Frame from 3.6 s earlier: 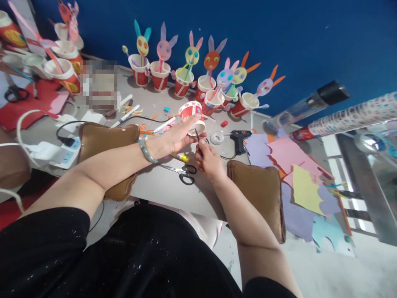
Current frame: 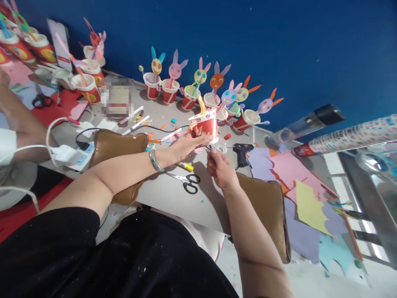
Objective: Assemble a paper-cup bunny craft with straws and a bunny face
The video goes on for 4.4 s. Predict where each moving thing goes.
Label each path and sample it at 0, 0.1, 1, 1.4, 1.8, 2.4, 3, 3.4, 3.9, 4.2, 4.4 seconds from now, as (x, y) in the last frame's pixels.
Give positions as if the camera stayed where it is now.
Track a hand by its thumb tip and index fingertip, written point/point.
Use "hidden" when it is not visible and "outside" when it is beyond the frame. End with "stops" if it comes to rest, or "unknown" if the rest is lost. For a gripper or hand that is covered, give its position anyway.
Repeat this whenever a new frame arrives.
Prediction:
small purple snips: (210, 149) (212, 151) (214, 150) (212, 154) (218, 151) (211, 149) (211, 149) (211, 149) (212, 153) (217, 158) (234, 158)
yellow straw: (202, 105) (202, 106) (202, 108) (202, 109) hidden hidden hidden hidden hidden hidden (211, 100)
right hand: (210, 146)/(210, 159) (209, 149)/(213, 158) (210, 150)/(214, 157) (213, 144)/(210, 158) (212, 153)/(214, 158) (210, 152)/(212, 164) (212, 150)/(210, 162) (215, 148)/(211, 162) (213, 154)/(210, 165) (213, 162)/(214, 166) (225, 155)/(227, 161)

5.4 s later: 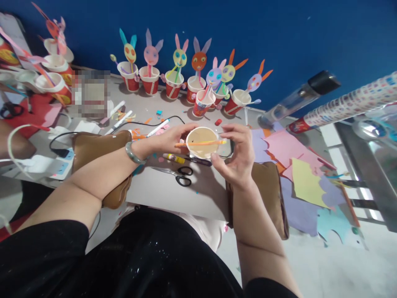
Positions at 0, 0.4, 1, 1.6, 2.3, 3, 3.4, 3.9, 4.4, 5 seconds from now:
red paper cup with straw arms: (202, 143) (200, 151) (201, 151) (202, 152) (202, 153) (204, 151) (210, 142) (209, 143) (210, 146) (209, 120)
yellow straw: (218, 142) (215, 156) (214, 161) (212, 160) (211, 161) (216, 152) (231, 140) (230, 141) (231, 141) (222, 105)
left hand: (193, 156)/(206, 135) (194, 159)/(207, 141) (195, 162)/(207, 141) (194, 165)/(208, 142) (196, 164)/(208, 145) (195, 159)/(208, 141) (198, 147)/(199, 141) (200, 146)/(198, 146) (201, 152)/(199, 152) (204, 135)/(202, 137)
right hand: (210, 152)/(218, 136) (205, 151)/(206, 151) (204, 154)/(203, 154) (203, 152)/(200, 153) (205, 153)/(201, 156) (205, 149)/(202, 149) (215, 142)/(216, 143) (211, 143)/(218, 149) (211, 144)/(220, 151) (241, 141)/(247, 114)

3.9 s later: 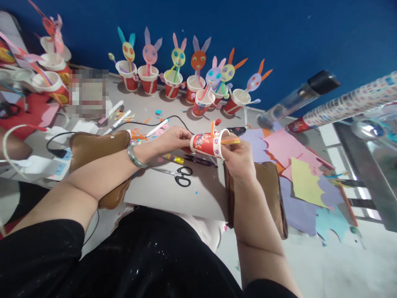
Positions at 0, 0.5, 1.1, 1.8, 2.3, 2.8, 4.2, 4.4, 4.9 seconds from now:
red paper cup with straw arms: (209, 143) (209, 146) (208, 120) (214, 131) (208, 131) (199, 152) (201, 152) (200, 152) (201, 155)
yellow straw: (230, 141) (231, 141) (222, 104) (227, 121) (223, 127) (219, 156) (222, 152) (221, 153) (222, 157)
left hand: (199, 146)/(198, 146) (201, 152)/(198, 152) (204, 134)/(201, 137) (209, 149)/(205, 148) (197, 146)/(198, 143) (186, 155)/(192, 152) (191, 154)/(195, 154) (191, 154)/(195, 154) (191, 157)/(194, 158)
right hand: (211, 143)/(218, 149) (210, 144)/(219, 151) (241, 141)/(247, 114) (195, 144)/(199, 137) (227, 137)/(227, 126) (211, 163)/(209, 154) (212, 154)/(212, 150) (211, 154)/(210, 150) (210, 156)/(214, 162)

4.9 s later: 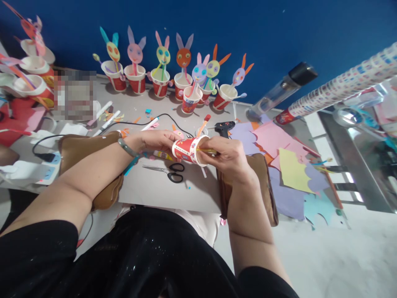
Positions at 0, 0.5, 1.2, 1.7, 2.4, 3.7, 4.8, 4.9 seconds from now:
red paper cup with straw arms: (189, 150) (191, 146) (192, 148) (193, 149) (196, 123) (200, 127) (185, 136) (185, 136)
yellow straw: (209, 151) (210, 146) (211, 148) (212, 149) (206, 112) (204, 112) (179, 126) (180, 127)
left hand: (181, 152)/(184, 154) (181, 150)/(185, 149) (183, 152)/(184, 152) (184, 152)/(187, 153) (188, 137)/(190, 137) (190, 143)/(192, 146) (186, 123)/(180, 125) (186, 124)/(180, 126)
right hand: (198, 150)/(202, 156) (200, 147)/(201, 147) (201, 148)/(203, 151) (201, 148)/(204, 151) (239, 123)/(237, 112) (186, 143)/(193, 131) (180, 150)/(180, 136) (180, 149)/(180, 136)

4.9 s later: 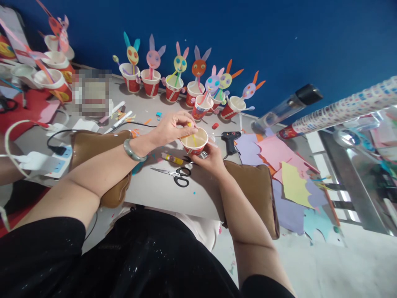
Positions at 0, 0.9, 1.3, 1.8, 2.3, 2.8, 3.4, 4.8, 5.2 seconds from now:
red paper cup with straw arms: (195, 142) (196, 143) (199, 143) (200, 142) (199, 141) (192, 144) (187, 147) (189, 150) (189, 146)
yellow straw: (193, 133) (193, 134) (193, 132) (193, 133) (194, 133) (188, 133) stops
left hand: (201, 130)/(193, 132) (199, 133)/(187, 137) (202, 133)/(192, 136) (200, 132)/(194, 134) (198, 133)/(192, 136) (194, 132)/(180, 137) (191, 137)/(179, 140) (191, 140)/(180, 143) (193, 135)/(182, 139)
right hand: (189, 154)/(190, 141) (190, 152)/(195, 134) (192, 151)/(199, 133) (193, 151)/(199, 133) (191, 152)/(196, 135) (184, 158)/(190, 144) (199, 145)/(198, 146) (187, 155)/(189, 138) (182, 158)/(188, 145)

